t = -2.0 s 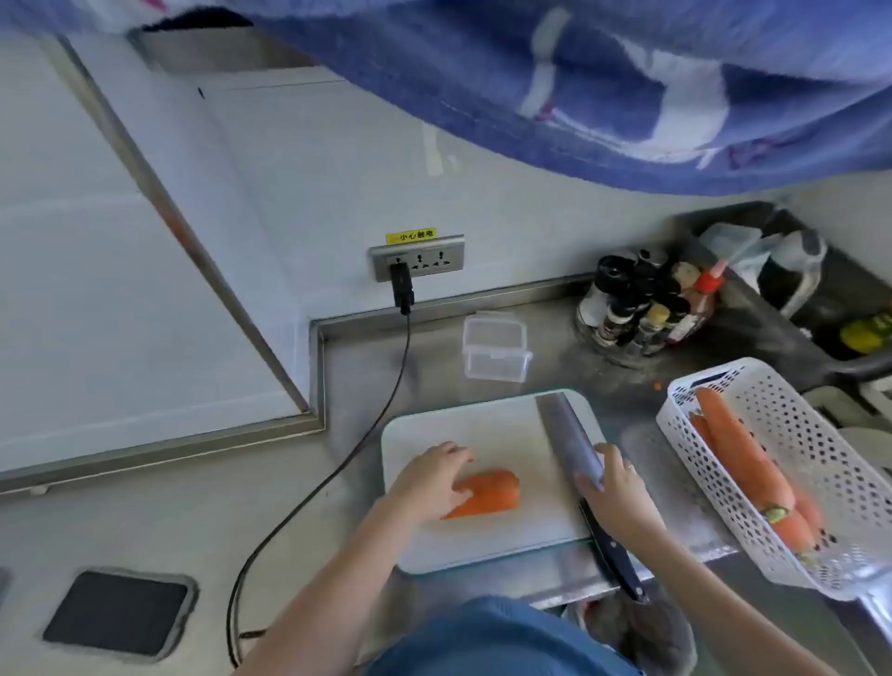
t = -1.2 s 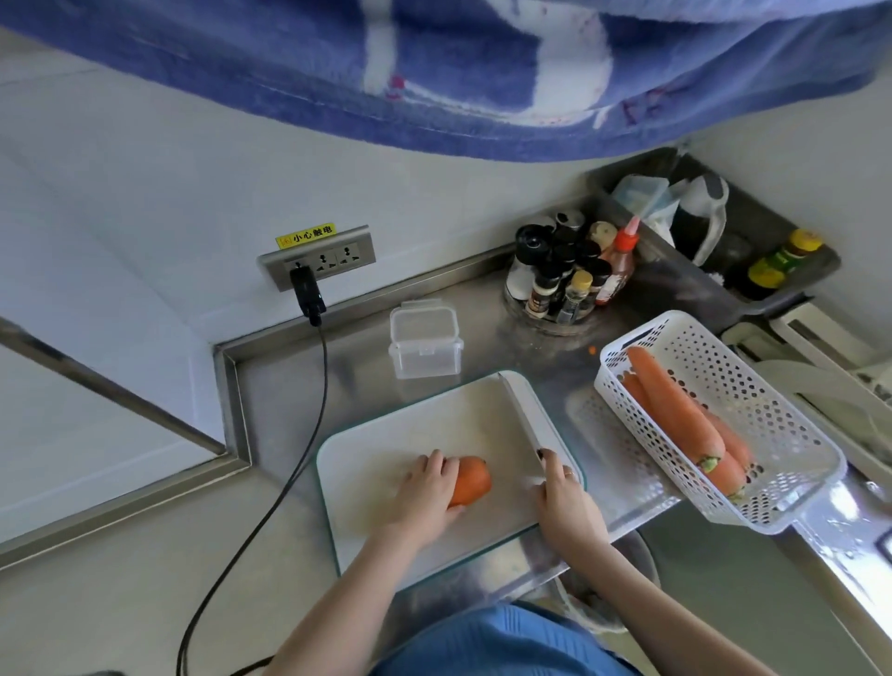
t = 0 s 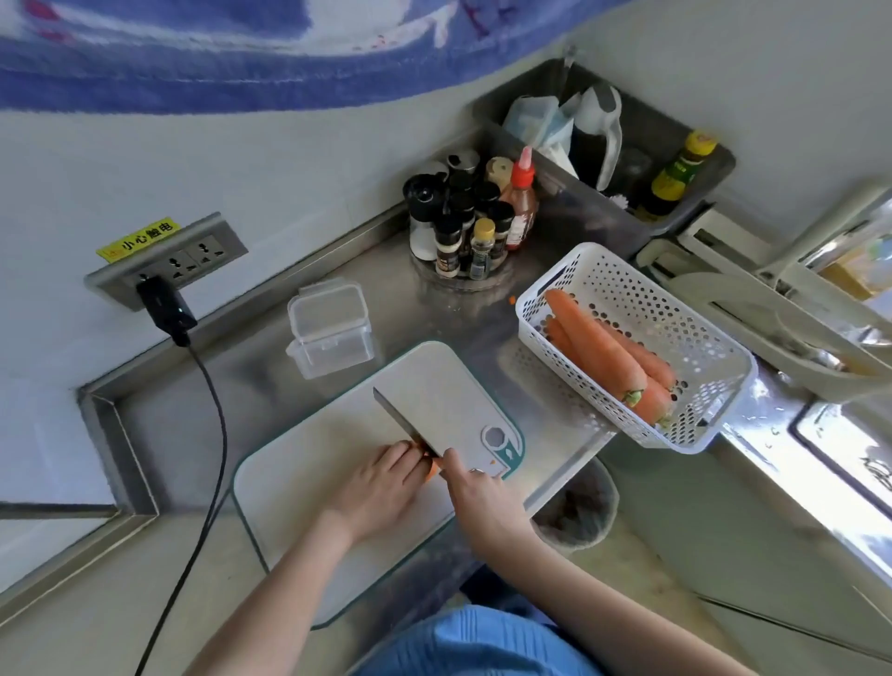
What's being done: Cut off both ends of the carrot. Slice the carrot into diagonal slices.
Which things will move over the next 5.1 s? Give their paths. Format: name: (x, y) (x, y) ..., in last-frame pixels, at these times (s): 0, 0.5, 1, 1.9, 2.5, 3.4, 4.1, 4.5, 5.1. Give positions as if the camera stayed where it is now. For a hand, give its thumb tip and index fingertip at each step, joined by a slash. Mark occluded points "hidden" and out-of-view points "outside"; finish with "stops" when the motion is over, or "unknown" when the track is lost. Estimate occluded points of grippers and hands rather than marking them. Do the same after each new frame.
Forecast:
kitchen knife with black handle: (414, 432) (409, 433) (403, 427) (471, 445) (493, 411) (418, 431) (398, 434) stops
halved carrot: (411, 474) (413, 469) (401, 460) (398, 491) (404, 465) (403, 467) (402, 466) (403, 466) (396, 461)
carrot stem end: hidden hidden (419, 439) (468, 405) (500, 388) (506, 377) stops
left hand: (415, 478)/(426, 457) (417, 460)/(422, 451) (409, 455)/(419, 449) (464, 428)/(465, 419) (408, 504)/(399, 459) (403, 504)/(409, 460) (403, 477)/(410, 452) (404, 470)/(406, 454) (394, 464)/(409, 447)
right hand: (472, 486)/(451, 462) (472, 489)/(450, 460) (454, 467)/(442, 444) (504, 499)/(500, 446) (524, 446)/(509, 423) (446, 467)/(454, 461) (457, 493)/(430, 452) (454, 490)/(433, 453) (449, 488)/(431, 462)

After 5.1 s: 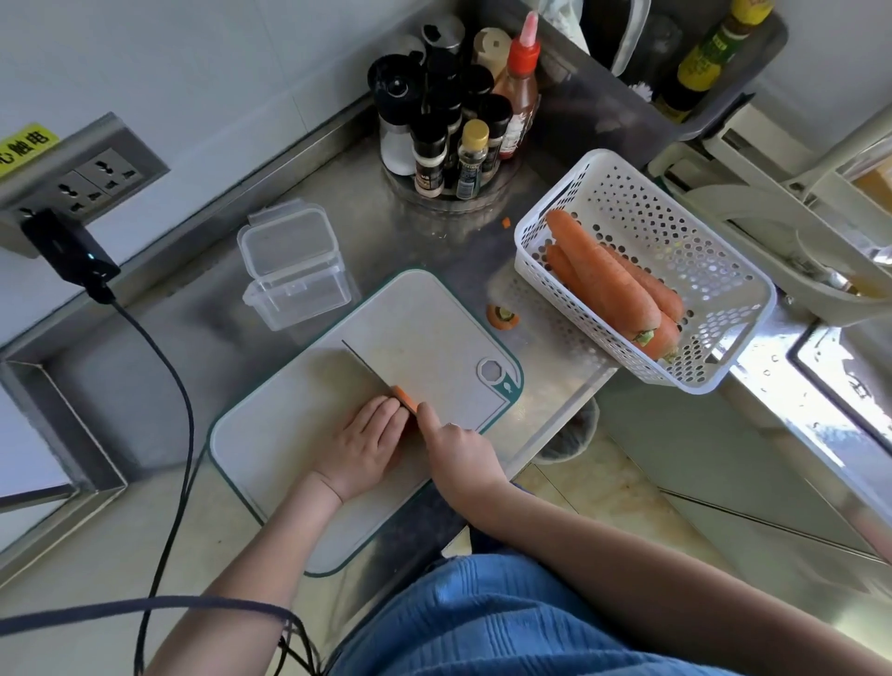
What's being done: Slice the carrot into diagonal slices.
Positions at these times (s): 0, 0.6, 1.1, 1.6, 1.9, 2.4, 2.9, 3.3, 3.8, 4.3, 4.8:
left hand: (386, 420)/(400, 399) (396, 421)/(400, 405) (394, 428)/(399, 409) (397, 426)/(398, 407) (398, 425)/(397, 406) (393, 423)/(394, 411) (388, 421)/(398, 403) (392, 423)/(398, 407) (394, 426)/(394, 408) (389, 430)/(386, 419) (390, 429)/(386, 415)
right hand: (446, 440)/(426, 414) (439, 427)/(416, 388) (431, 433)/(430, 425) (438, 440)/(428, 423) (437, 441)/(427, 425) (437, 440)/(426, 415) (438, 424)/(427, 405) (433, 422)/(429, 399) (419, 427)/(429, 421) (436, 447)/(423, 429) (437, 447)/(423, 427)

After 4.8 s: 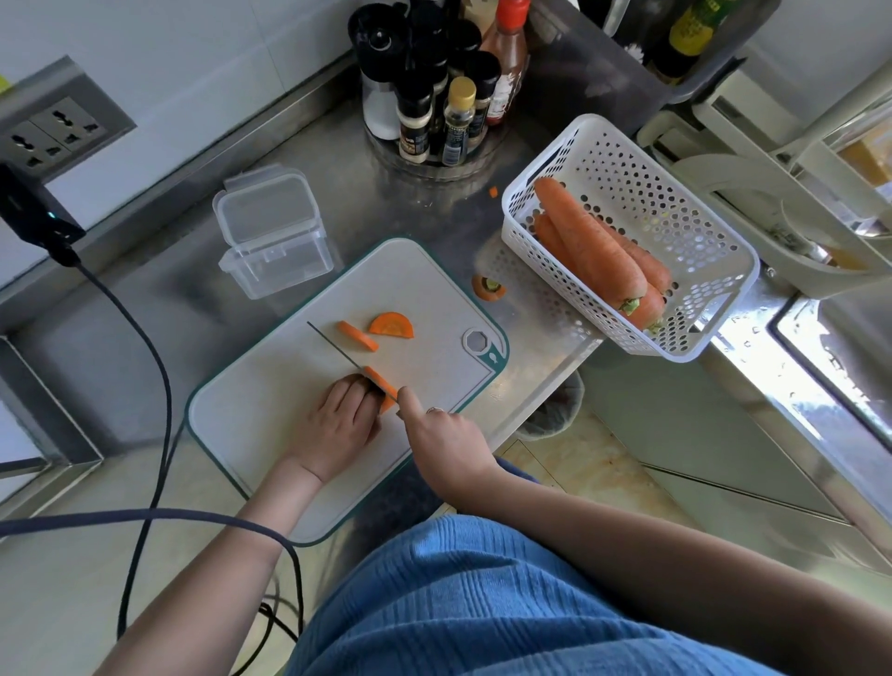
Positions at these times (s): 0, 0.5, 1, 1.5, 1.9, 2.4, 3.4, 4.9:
kitchen knife with black handle: (357, 365) (353, 361) (360, 362) (374, 355) (357, 368) (357, 367) (353, 365) (355, 379)
halved carrot: (376, 400) (365, 394) (364, 393) (375, 393) (373, 402) (373, 402) (357, 398) (364, 404)
right hand: (423, 417)/(408, 397) (413, 413)/(399, 390) (413, 403)/(402, 383) (407, 395)/(412, 387) (401, 411)/(405, 400) (401, 413)/(406, 406) (415, 417)/(399, 391) (397, 417)/(409, 410)

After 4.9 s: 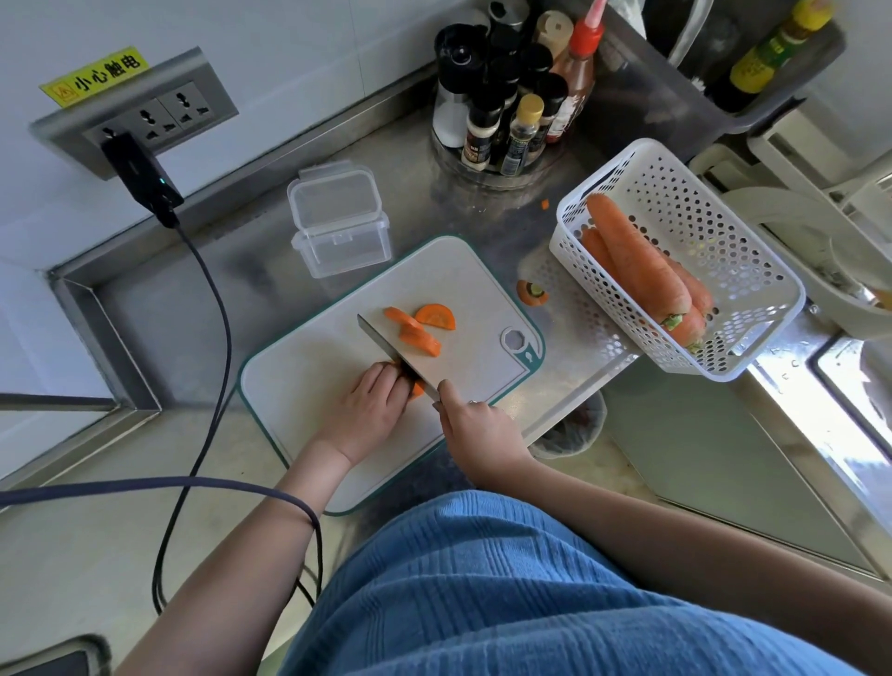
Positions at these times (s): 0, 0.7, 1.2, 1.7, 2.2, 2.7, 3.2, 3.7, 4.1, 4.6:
left hand: (400, 385)/(402, 380) (395, 379)/(402, 377) (395, 383)/(401, 375) (394, 388)/(402, 378) (395, 390)/(399, 384) (393, 392)/(399, 379) (390, 385)/(395, 378) (390, 386)/(398, 376) (394, 390)/(394, 385) (386, 404)/(392, 391)
right hand: (437, 402)/(448, 398) (445, 412)/(436, 392) (444, 405)/(434, 389) (441, 388)/(437, 364) (431, 402)/(438, 395) (427, 406)/(437, 398) (431, 412)/(429, 401) (433, 404)/(425, 390) (437, 382)/(431, 354) (428, 389)/(432, 379)

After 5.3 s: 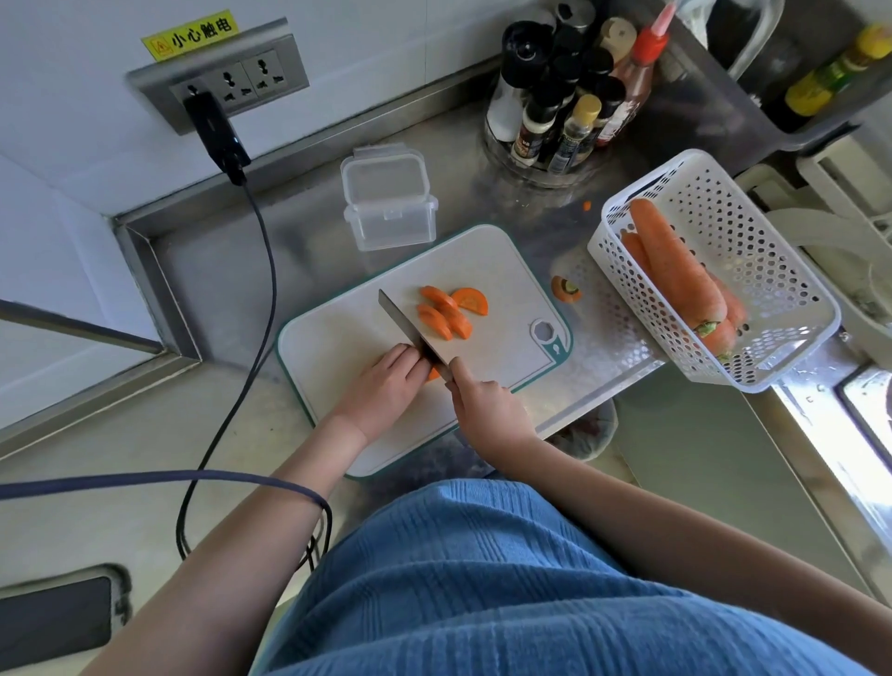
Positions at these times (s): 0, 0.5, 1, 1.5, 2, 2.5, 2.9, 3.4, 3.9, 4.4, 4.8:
kitchen knife with black handle: (418, 340) (412, 338) (406, 334) (440, 325) (426, 336) (410, 333) (410, 335) (396, 331) (403, 332) (398, 330) (394, 334)
halved carrot: (425, 371) (419, 368) (418, 365) (423, 372) (422, 364) (416, 361) (412, 363) stops
left hand: (416, 372)/(423, 359) (413, 367)/(421, 363) (411, 364)/(423, 357) (407, 384)/(418, 367) (411, 373)/(412, 367) (411, 363)/(415, 354) (401, 368)/(407, 359) (398, 363)/(409, 356) (395, 374)/(406, 360) (397, 381)/(404, 367) (398, 370)/(401, 363)
right hand: (449, 381)/(457, 379) (455, 390)/(447, 370) (452, 376)/(444, 362) (467, 357)/(458, 327) (450, 369)/(458, 372) (443, 370)/(452, 370) (440, 371)/(449, 371) (460, 384)/(435, 363) (443, 369)/(440, 361) (430, 365)/(440, 367) (429, 371)/(438, 367)

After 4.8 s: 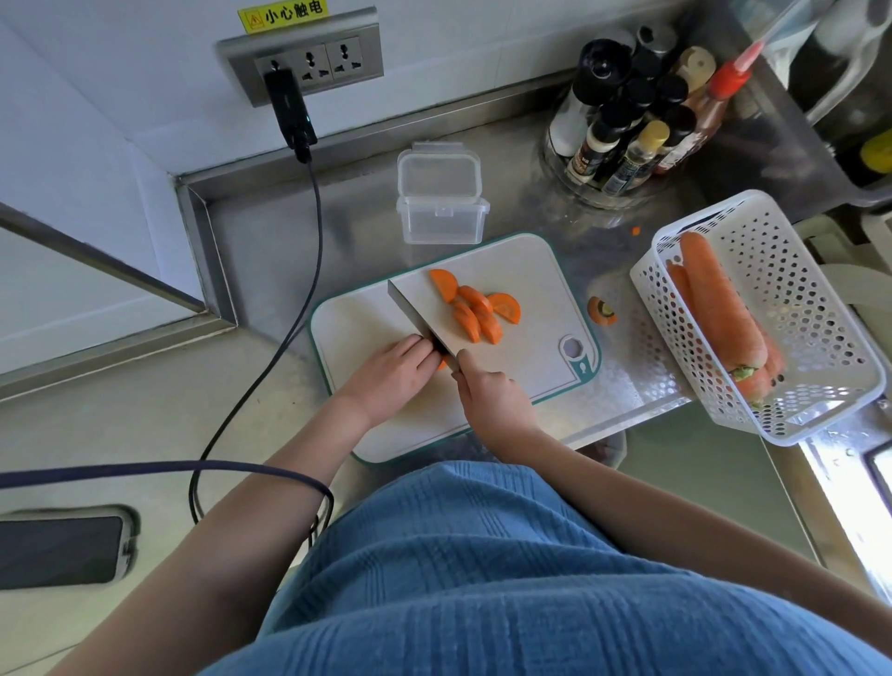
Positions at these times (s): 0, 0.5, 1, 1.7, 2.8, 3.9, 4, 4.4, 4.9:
kitchen knife with black handle: (426, 330) (423, 328) (420, 328) (444, 337) (417, 337) (411, 326) (412, 326) (425, 327) (414, 335)
left hand: (424, 365)/(428, 359) (424, 367)/(433, 355) (416, 365)/(429, 359) (413, 380)/(426, 362) stops
right hand: (455, 371)/(464, 369) (453, 374)/(460, 366) (469, 385)/(454, 359) (467, 373)/(470, 373) (448, 377)/(461, 374) (451, 365)/(450, 348) (461, 366)/(454, 346) (454, 363)/(461, 351) (460, 380)/(454, 366)

